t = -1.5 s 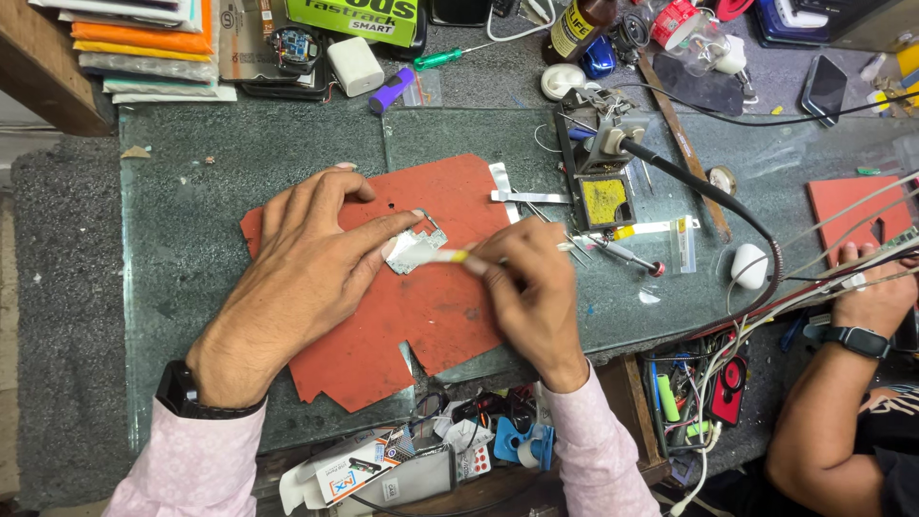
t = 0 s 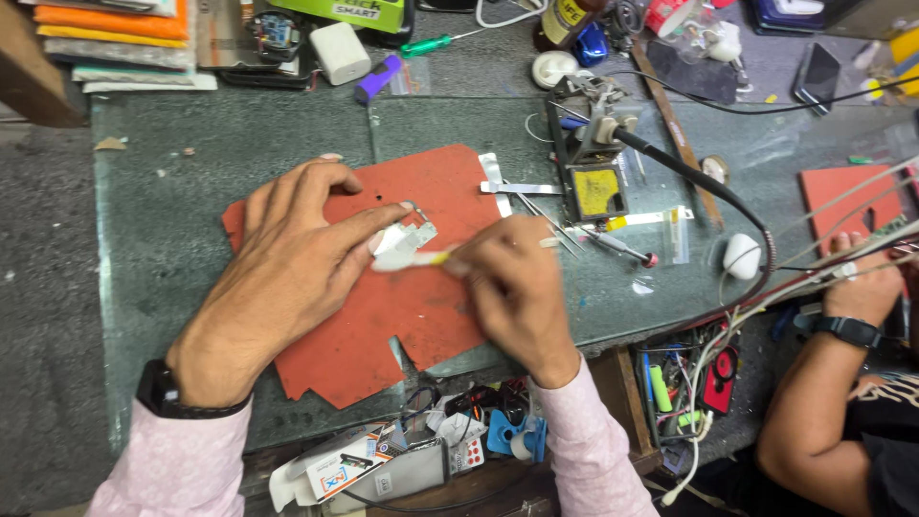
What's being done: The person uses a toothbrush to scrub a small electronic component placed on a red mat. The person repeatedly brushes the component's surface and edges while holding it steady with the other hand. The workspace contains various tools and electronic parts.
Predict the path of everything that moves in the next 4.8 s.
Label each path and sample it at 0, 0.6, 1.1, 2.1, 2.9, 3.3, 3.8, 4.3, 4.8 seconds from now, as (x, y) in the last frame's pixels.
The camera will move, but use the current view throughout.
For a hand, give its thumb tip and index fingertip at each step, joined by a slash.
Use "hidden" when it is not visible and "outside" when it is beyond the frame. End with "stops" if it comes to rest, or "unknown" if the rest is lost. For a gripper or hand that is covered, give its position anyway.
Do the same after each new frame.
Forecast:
white and yellow toothbrush: (442, 258) (433, 267) (431, 270) (473, 237) (469, 237) (446, 254) (458, 245) (475, 232) (466, 239)
right hand: (473, 268)/(459, 263) (461, 272)/(451, 267) (456, 278)/(451, 270) (488, 244)/(484, 240) (486, 244)/(480, 236) (465, 260)/(460, 258) (474, 250)/(472, 247) (491, 241)/(486, 230) (479, 245)/(478, 237)

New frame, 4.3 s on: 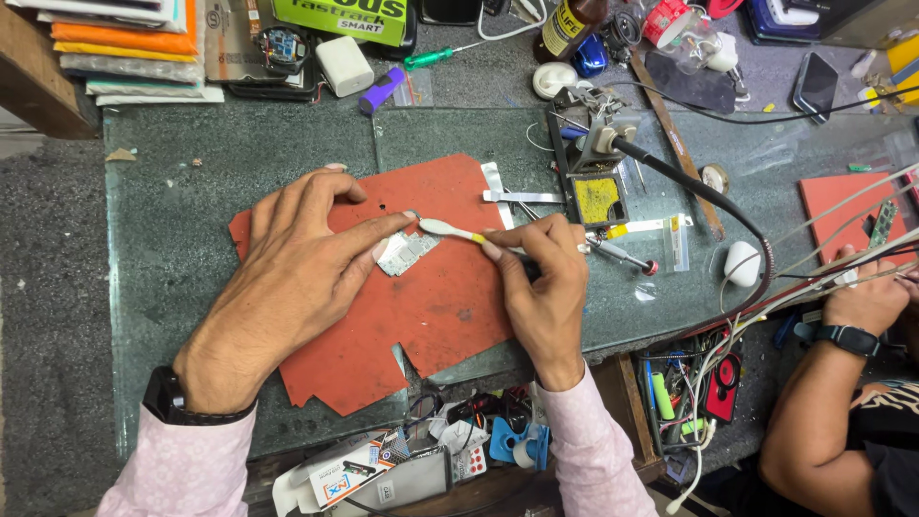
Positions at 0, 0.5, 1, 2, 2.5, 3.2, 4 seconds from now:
white and yellow toothbrush: (480, 238) (470, 245) (465, 249) (444, 268) (441, 273) (468, 251) (447, 263)
right hand: (495, 247)/(491, 237) (483, 251)/(482, 244) (480, 256)/(478, 248) (462, 270)/(459, 264) (460, 277)/(458, 272) (485, 256)/(480, 253) (468, 267)/(463, 261)

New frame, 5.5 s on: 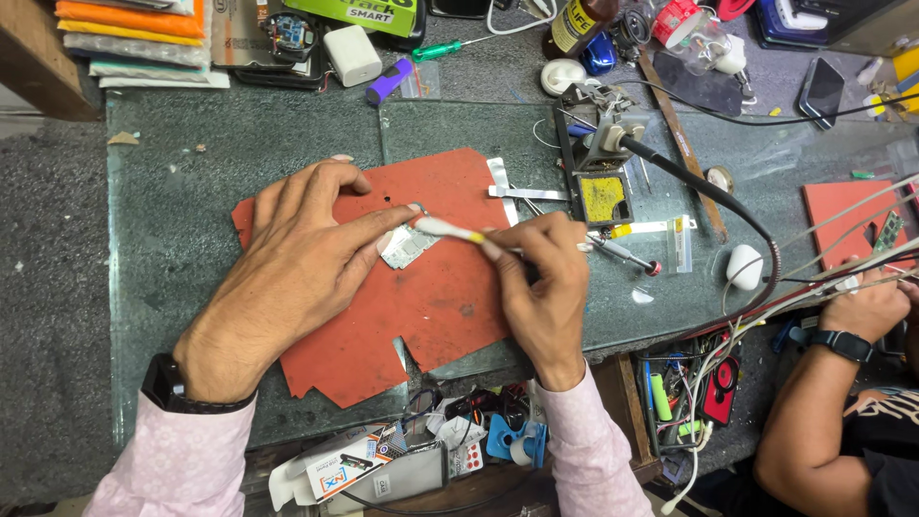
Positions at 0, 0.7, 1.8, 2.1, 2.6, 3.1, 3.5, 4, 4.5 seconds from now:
white and yellow toothbrush: (478, 237) (453, 254) (452, 260) (454, 260) (460, 255) (487, 233) (447, 268) (452, 263) (491, 235)
left hand: (380, 249)/(410, 218) (383, 249)/(411, 213) (382, 253)/(412, 211) (382, 251)/(412, 211) (382, 250)/(415, 214) (385, 248)/(412, 213) (382, 254)/(412, 213) (379, 257)/(412, 213) (401, 266)/(400, 213)
right hand: (493, 244)/(488, 236) (472, 260)/(467, 252) (469, 265)/(471, 259) (471, 263)/(470, 257) (467, 261)/(474, 253) (502, 242)/(500, 234) (464, 271)/(461, 266) (469, 265)/(464, 259) (503, 244)/(504, 233)

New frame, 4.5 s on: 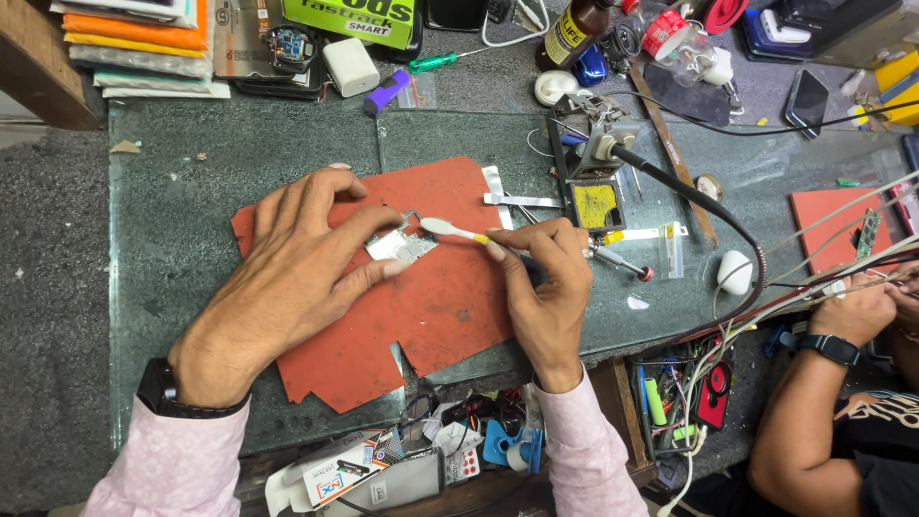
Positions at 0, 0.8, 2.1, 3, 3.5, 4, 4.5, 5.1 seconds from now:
white and yellow toothbrush: (482, 238) (486, 231) (426, 261) (437, 281) (442, 279) (444, 287) (451, 301) (451, 317)
left hand: (394, 269)/(393, 217) (409, 313)/(388, 228) (399, 301)/(376, 230) (403, 297)/(388, 220) (407, 296)/(391, 218) (407, 297)/(397, 224) stops
right hand: (495, 247)/(495, 236) (499, 241)/(499, 223) (432, 298)/(422, 242) (445, 327)/(441, 270) (450, 325)/(444, 270) (449, 325)/(442, 275) (457, 345)/(450, 289) (458, 367)/(450, 309)

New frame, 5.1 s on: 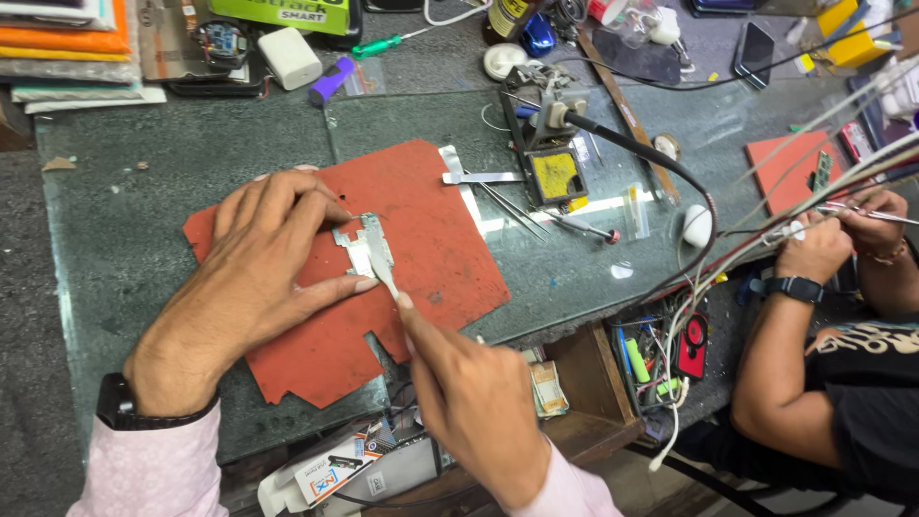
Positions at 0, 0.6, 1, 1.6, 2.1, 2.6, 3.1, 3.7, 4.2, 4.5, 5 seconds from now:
white and yellow toothbrush: (404, 303) (390, 256) (421, 279) (398, 248) (390, 282) (411, 252) (386, 260) (399, 311) (398, 293) (400, 304) (404, 303)
left hand: (358, 292)/(339, 217) (363, 286)/(335, 219) (362, 289)/(339, 219) (362, 290)/(340, 216) (354, 286)/(331, 220) (361, 267)/(342, 205) (345, 289)/(322, 206) (357, 293)/(334, 212) (363, 292)/(339, 217) stops
right hand: (417, 352)/(402, 296) (401, 296)/(389, 247) (444, 314)/(434, 270) (406, 279)/(396, 226) (402, 329)/(386, 270) (413, 311)/(411, 241) (393, 310)/(382, 252) (417, 362)/(397, 304) (410, 337)/(393, 286) (414, 352)/(395, 292) (417, 341)/(395, 286)

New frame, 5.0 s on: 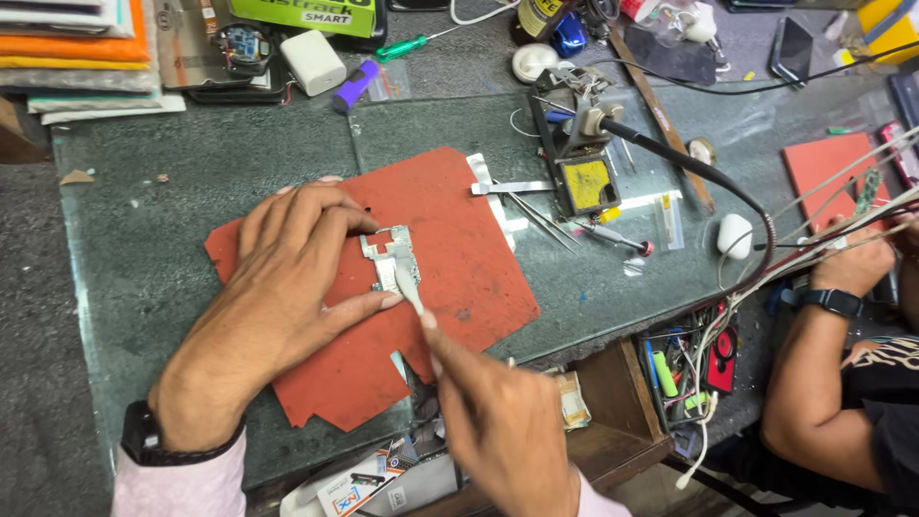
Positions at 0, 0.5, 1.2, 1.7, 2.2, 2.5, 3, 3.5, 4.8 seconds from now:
white and yellow toothbrush: (429, 325) (496, 303) (491, 227) (469, 246) (441, 258) (463, 252) (443, 265) (426, 277) (460, 247)
left hand: (383, 311)/(367, 230) (382, 300)/(373, 224) (355, 282)/(398, 237) (345, 266)/(388, 232) (341, 269)/(389, 232) (336, 273)/(389, 233) (329, 272)/(403, 226) (323, 274)/(394, 227) (325, 266)/(391, 227)
right hand: (442, 365)/(421, 308) (512, 332)/(509, 284) (499, 230)/(498, 210) (481, 248)/(487, 240) (455, 256)/(460, 247) (473, 250)/(479, 243) (465, 267)/(469, 261) (448, 278)/(453, 273) (475, 248)/(480, 246)

